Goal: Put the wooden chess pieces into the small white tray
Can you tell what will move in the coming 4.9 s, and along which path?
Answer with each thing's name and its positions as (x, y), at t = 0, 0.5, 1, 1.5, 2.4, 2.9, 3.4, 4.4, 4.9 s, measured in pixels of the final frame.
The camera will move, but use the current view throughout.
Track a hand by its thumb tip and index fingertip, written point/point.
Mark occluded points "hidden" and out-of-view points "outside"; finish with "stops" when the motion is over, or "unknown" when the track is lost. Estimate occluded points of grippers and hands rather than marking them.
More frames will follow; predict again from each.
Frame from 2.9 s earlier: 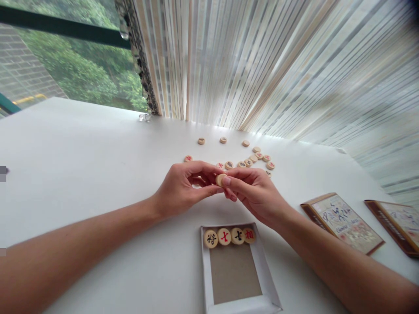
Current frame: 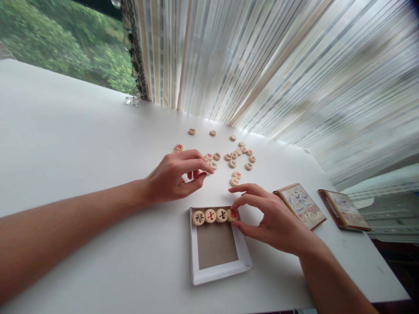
round wooden chess piece with black character: (217, 156) (217, 156) (217, 156) (217, 156) (217, 156) (217, 156) (217, 155) (207, 154) (207, 155)
left hand: (203, 173)/(214, 177) (202, 173)/(213, 177) (190, 146)/(197, 148) (185, 146)/(187, 147) (184, 143)/(185, 142) (185, 144)/(185, 143) (184, 144)/(186, 144) (210, 163)/(206, 157) (210, 156)/(206, 156)
right hand: (235, 219)/(235, 217) (236, 221)/(235, 213) (250, 182)/(250, 180) (253, 157)/(251, 155) (236, 142)/(235, 144) (227, 157)/(228, 157) (216, 158)/(210, 155) (208, 154)/(207, 153) (206, 159)/(207, 154)

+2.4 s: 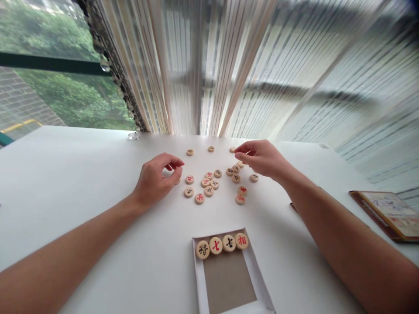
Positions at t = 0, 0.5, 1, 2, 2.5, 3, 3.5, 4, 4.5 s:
round wooden chess piece with black character: (217, 174) (217, 174) (217, 172) (200, 179) (200, 181) (200, 182) (199, 178) (200, 178) (203, 183)
left hand: (181, 168)/(182, 166) (182, 169)/(183, 167) (181, 169)/(184, 168) (205, 189)/(202, 181) (204, 181)/(202, 180) (206, 186)/(202, 181) (205, 185)/(202, 177) (206, 189)/(203, 174) (206, 192)/(208, 179)
right hand: (236, 156)/(235, 157) (229, 173)/(231, 171) (218, 175)/(212, 173) (200, 181)/(201, 177) (198, 186)/(202, 178) (197, 188)/(202, 179) (200, 180)/(199, 174) (198, 187)/(199, 175) (195, 194)/(204, 185)

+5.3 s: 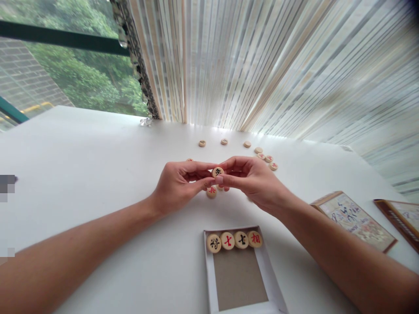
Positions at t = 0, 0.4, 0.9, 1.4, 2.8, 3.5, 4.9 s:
round wooden chess piece with black character: (218, 174) (222, 174) (219, 176) (218, 174) (221, 179) (224, 186) (221, 186)
left hand: (220, 183)/(224, 167) (221, 186)/(226, 171) (222, 188)/(221, 174) (219, 182)/(219, 168) (222, 181)/(223, 177) (226, 194)/(229, 181) (226, 197)/(229, 183)
right hand: (214, 187)/(216, 175) (212, 184)/(218, 182) (213, 184)/(212, 183) (215, 183)/(209, 177) (220, 186)/(217, 178) (213, 197)/(222, 195) (217, 189)/(229, 201)

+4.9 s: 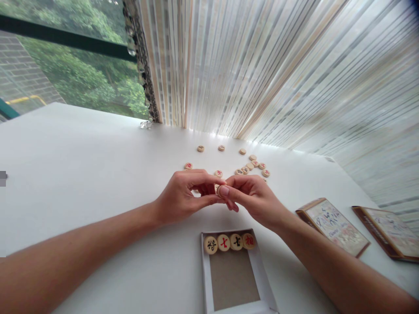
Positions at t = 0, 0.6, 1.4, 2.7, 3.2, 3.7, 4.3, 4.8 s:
round wooden chess piece with black character: (220, 190) (222, 189) (224, 193) (212, 268) stops
left hand: (225, 200)/(227, 187) (224, 201)/(226, 184) (208, 186)/(218, 181) stops
right hand: (217, 193)/(227, 204) (220, 190)/(222, 200) (219, 203)/(218, 192) (217, 277)/(208, 273) (217, 279)/(210, 274) (216, 277)/(207, 256) (216, 276)/(207, 257) (248, 242)/(239, 237)

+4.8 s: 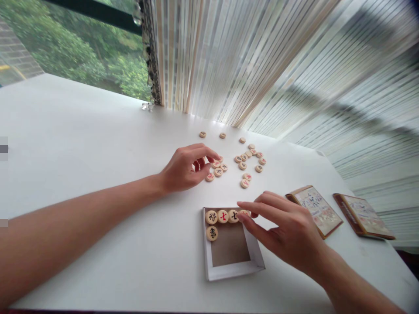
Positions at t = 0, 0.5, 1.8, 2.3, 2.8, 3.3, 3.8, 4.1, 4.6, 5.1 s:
round wooden chess piece with black character: (237, 159) (237, 159) (237, 159) (239, 159) (235, 162) (228, 163) (224, 164) stops
left hand: (209, 164)/(220, 163) (209, 164)/(220, 164) (207, 164)/(217, 166) (206, 163)/(216, 165) (205, 164)/(216, 167) (224, 164)/(222, 169) (224, 167)/(223, 169) (226, 168)/(225, 167) (229, 170)/(225, 169) (226, 167)/(224, 168)
right hand: (245, 213)/(238, 209) (251, 208)/(245, 207) (260, 178)/(255, 178) (237, 160)/(238, 156) (232, 163)/(231, 156) (225, 173)/(232, 153) (223, 168)/(222, 166) (225, 166)/(222, 165) (224, 171)/(224, 169) (226, 165)/(223, 171)

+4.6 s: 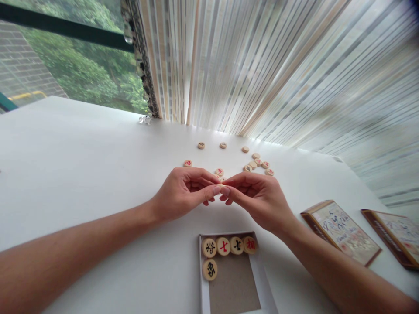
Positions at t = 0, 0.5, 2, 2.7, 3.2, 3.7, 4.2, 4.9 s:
round wooden chess piece with black character: (221, 185) (221, 185) (225, 194) (227, 190) (227, 194) (223, 184) (224, 185) (224, 189)
left hand: (227, 191)/(224, 188) (224, 187)/(222, 188) (225, 204)/(232, 193) (224, 201)/(229, 187) (226, 206)/(231, 190) (223, 193)/(221, 179) (224, 194)/(223, 178) (224, 203)/(229, 182)
right hand: (220, 195)/(222, 189) (224, 186)/(221, 191) (219, 197)/(223, 201) (219, 203)/(220, 195) (219, 200)/(219, 201) (221, 195)/(219, 178) (221, 196)/(220, 179) (224, 185)/(219, 200)

